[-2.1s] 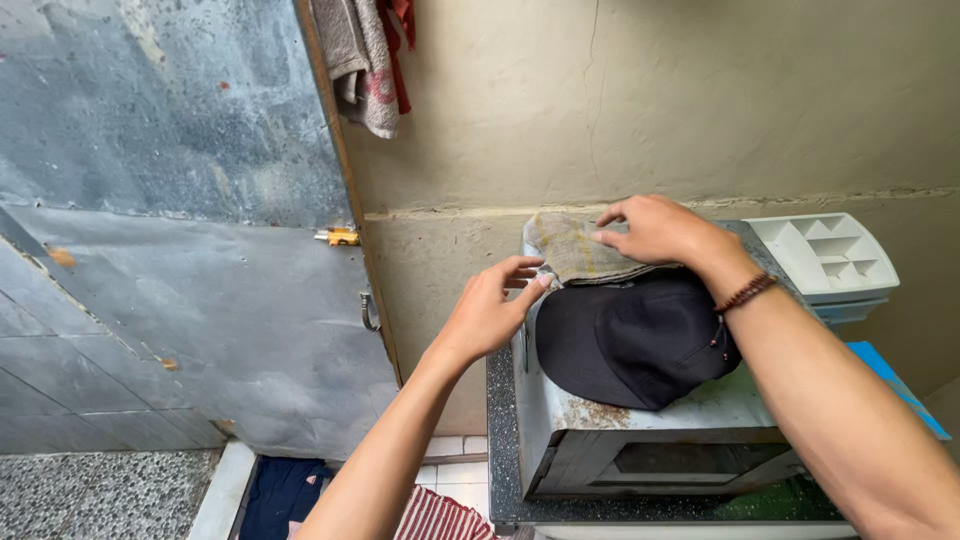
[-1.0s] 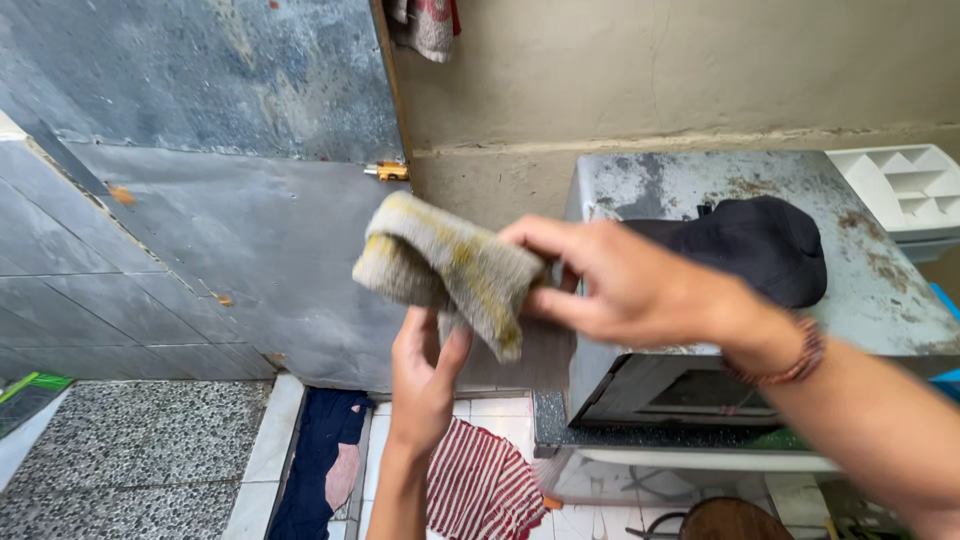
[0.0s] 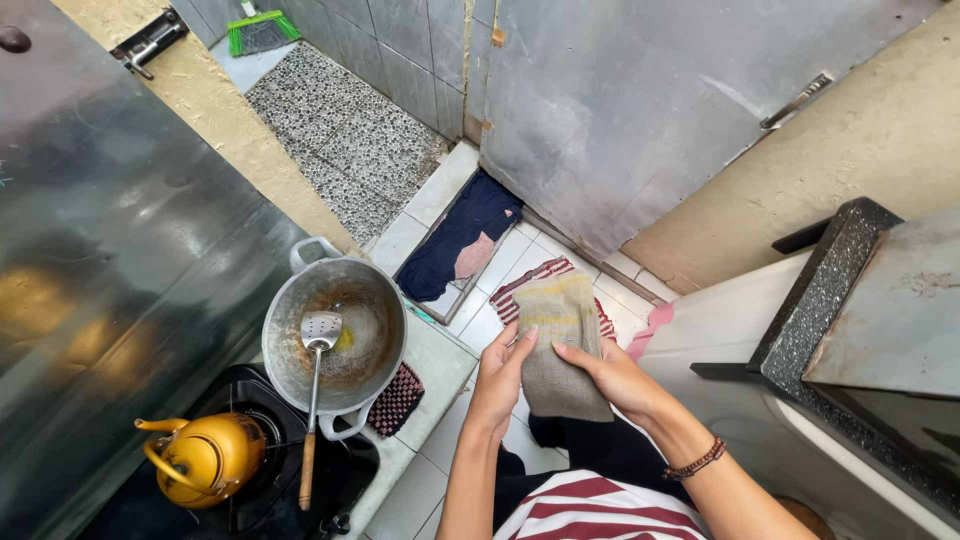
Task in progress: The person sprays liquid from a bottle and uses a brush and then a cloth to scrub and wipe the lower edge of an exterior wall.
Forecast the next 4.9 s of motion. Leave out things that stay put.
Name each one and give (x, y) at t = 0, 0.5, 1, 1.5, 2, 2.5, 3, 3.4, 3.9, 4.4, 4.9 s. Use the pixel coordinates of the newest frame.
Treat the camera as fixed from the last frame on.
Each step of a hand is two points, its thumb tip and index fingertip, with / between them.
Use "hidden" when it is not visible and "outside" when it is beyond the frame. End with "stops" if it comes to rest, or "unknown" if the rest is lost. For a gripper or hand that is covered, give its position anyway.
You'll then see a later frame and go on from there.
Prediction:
grey cloth with yellow stripes: (561, 345) (573, 243) (595, 105) (524, 45) outside outside outside outside outside outside outside
left hand: (534, 331)/(546, 315) (552, 245)/(541, 233) (551, 120)/(563, 127) (473, 59)/(495, 74) (268, 3)/(296, 10) outside outside outside outside outside outside
right hand: (560, 346)/(545, 346) (582, 236)/(560, 231) (609, 97)/(586, 104) (537, 37)/(518, 47) outside outside outside outside outside outside outside

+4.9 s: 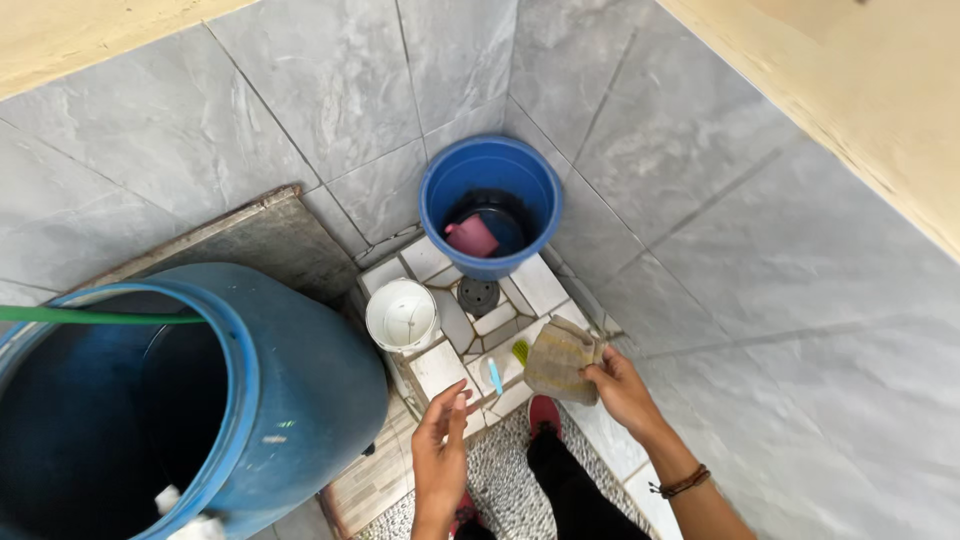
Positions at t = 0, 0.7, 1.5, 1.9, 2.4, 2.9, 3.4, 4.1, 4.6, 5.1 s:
grey cloth with yellow stripes: (564, 361) (521, 260) (547, 266) (547, 266) (547, 266) (547, 266) (547, 266) (547, 266) hidden hidden
small white bucket: (402, 315) (402, 315) (402, 315) (453, 319) (518, 322) (580, 311) (610, 315) (610, 315) hidden hidden
spray bottle with light blue trigger: (492, 375) (492, 375) (492, 375) (492, 375) (492, 375) (492, 375) (513, 370) (510, 480) outside outside
left hand: (460, 398)/(465, 382) (496, 321)/(504, 319) (450, 384)/(441, 382) (459, 417)/(460, 417) (488, 388)/(486, 384) (506, 399)/(501, 393) (523, 386)/(516, 383) (511, 487)/(498, 493) outside outside
right hand: (585, 367)/(577, 351) (531, 269)/(527, 245) (456, 324)/(467, 340) (486, 333)/(491, 344) (552, 338)/(549, 338) (592, 339)/(587, 347) (579, 421)/(576, 413) (500, 491)/(478, 455) outside outside

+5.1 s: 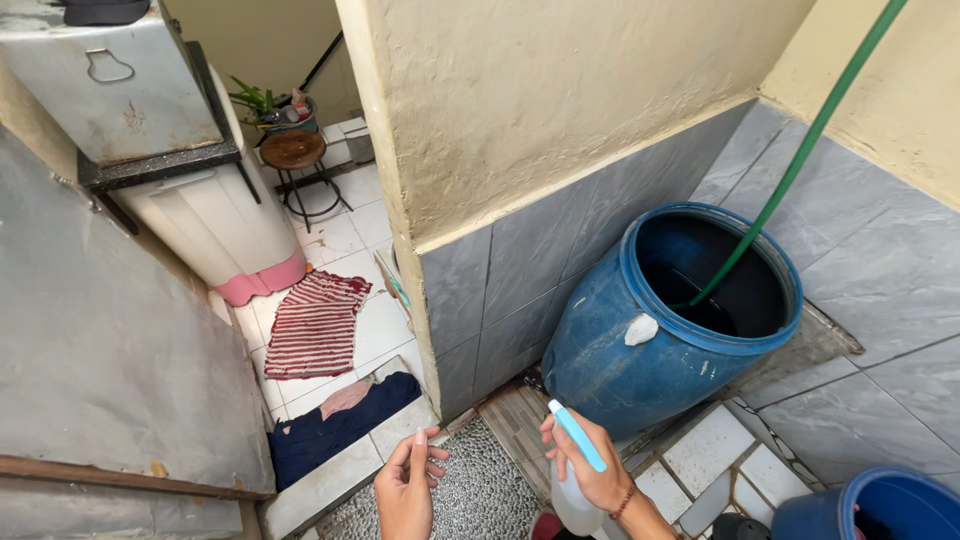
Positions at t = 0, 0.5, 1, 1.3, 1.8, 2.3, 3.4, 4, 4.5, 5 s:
spray bottle with light blue trigger: (578, 480) (581, 403) (601, 366) (610, 376) (591, 380) (603, 371) (631, 349) (618, 378) (605, 392) (611, 394)
left hand: (422, 436)/(440, 432) (453, 381)/(465, 378) (510, 349)/(492, 332) (508, 354)/(490, 340) (490, 355)/(487, 345) (500, 345)/(498, 338) (514, 327)/(513, 321) (471, 362)/(473, 355) (463, 384)/(463, 374) (468, 379)/(470, 370)
right hand: (560, 424)/(545, 432) (562, 361)/(552, 372) (583, 326)/(563, 325) (572, 340)/(566, 358) (556, 346)/(551, 364) (578, 327)/(569, 349) (618, 293)/(607, 320) (572, 343)/(569, 355) (546, 368)/(555, 382) (555, 353)/(563, 376)

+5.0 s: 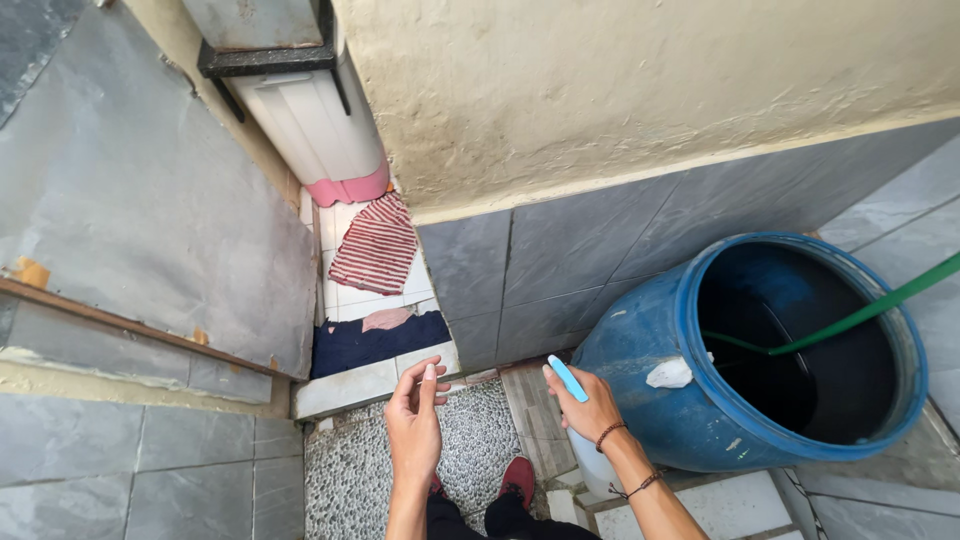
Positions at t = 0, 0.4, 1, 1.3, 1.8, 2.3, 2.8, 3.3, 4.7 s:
spray bottle with light blue trigger: (585, 438) (598, 432) (607, 426) (612, 421) (600, 430) (589, 434) (569, 417) (595, 407) (612, 374)
left hand: (430, 371)/(440, 360) (448, 363)/(458, 354) (455, 363)/(467, 353) (458, 359)/(468, 351) (447, 360)/(458, 352) (446, 365)/(456, 355) (447, 372)/(458, 361) (447, 367)/(456, 358) (504, 357)/(510, 348)
right hand: (546, 368)/(551, 393) (576, 354)/(573, 376) (604, 343)/(596, 356) (616, 337)/(605, 357) (587, 348)/(582, 370) (548, 367)/(562, 401) (548, 363)/(547, 387) (614, 337)/(594, 354) (656, 296)/(635, 313)

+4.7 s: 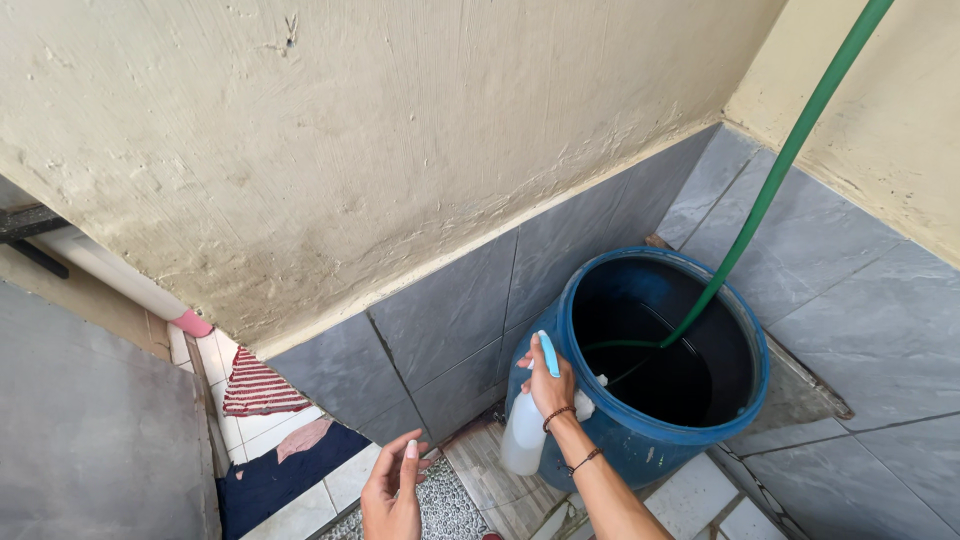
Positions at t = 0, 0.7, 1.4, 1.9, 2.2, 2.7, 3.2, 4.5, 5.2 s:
spray bottle with light blue trigger: (526, 420) (509, 479) (483, 491) (529, 519) outside outside outside stops
left hand: (412, 446)/(419, 434) (374, 475)/(381, 459) (361, 485)/(369, 471) (398, 490)/(410, 479) (438, 521)/(446, 507) (547, 535)/(546, 521) outside outside (622, 538)/(617, 524)
right hand: (537, 336)/(528, 355) (465, 417)/(474, 440) (419, 451)/(442, 462) (514, 513)/(520, 470) outside outside outside outside outside

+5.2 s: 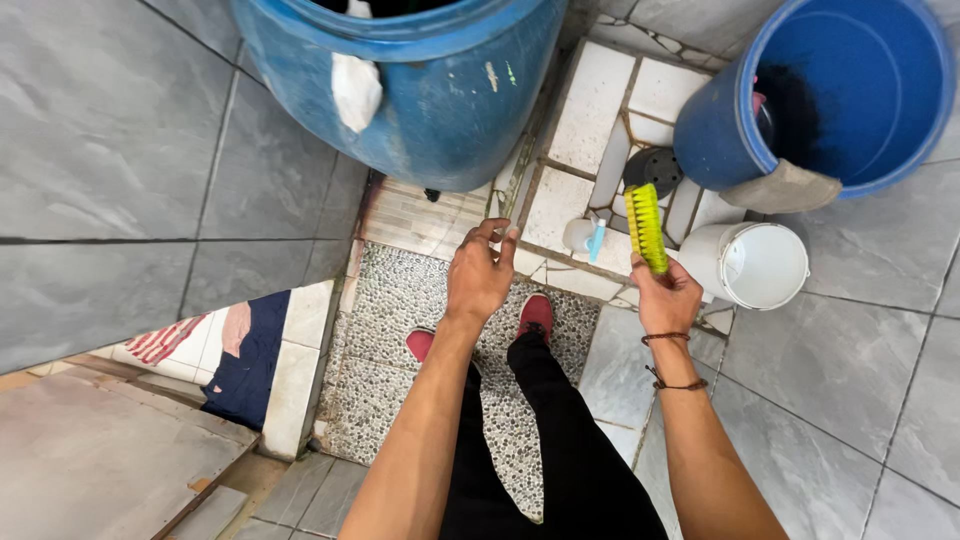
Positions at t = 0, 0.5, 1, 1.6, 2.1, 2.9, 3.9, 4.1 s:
yellow-green scrub brush: (646, 228) (298, 351) (4, 401) outside outside outside outside outside
left hand: (511, 234)/(503, 224) (255, 388)/(247, 313) (5, 444)/(56, 405) outside outside outside outside outside
right hand: (639, 260)/(646, 256) (360, 378)/(355, 312) (32, 398)/(56, 373) outside outside outside outside outside

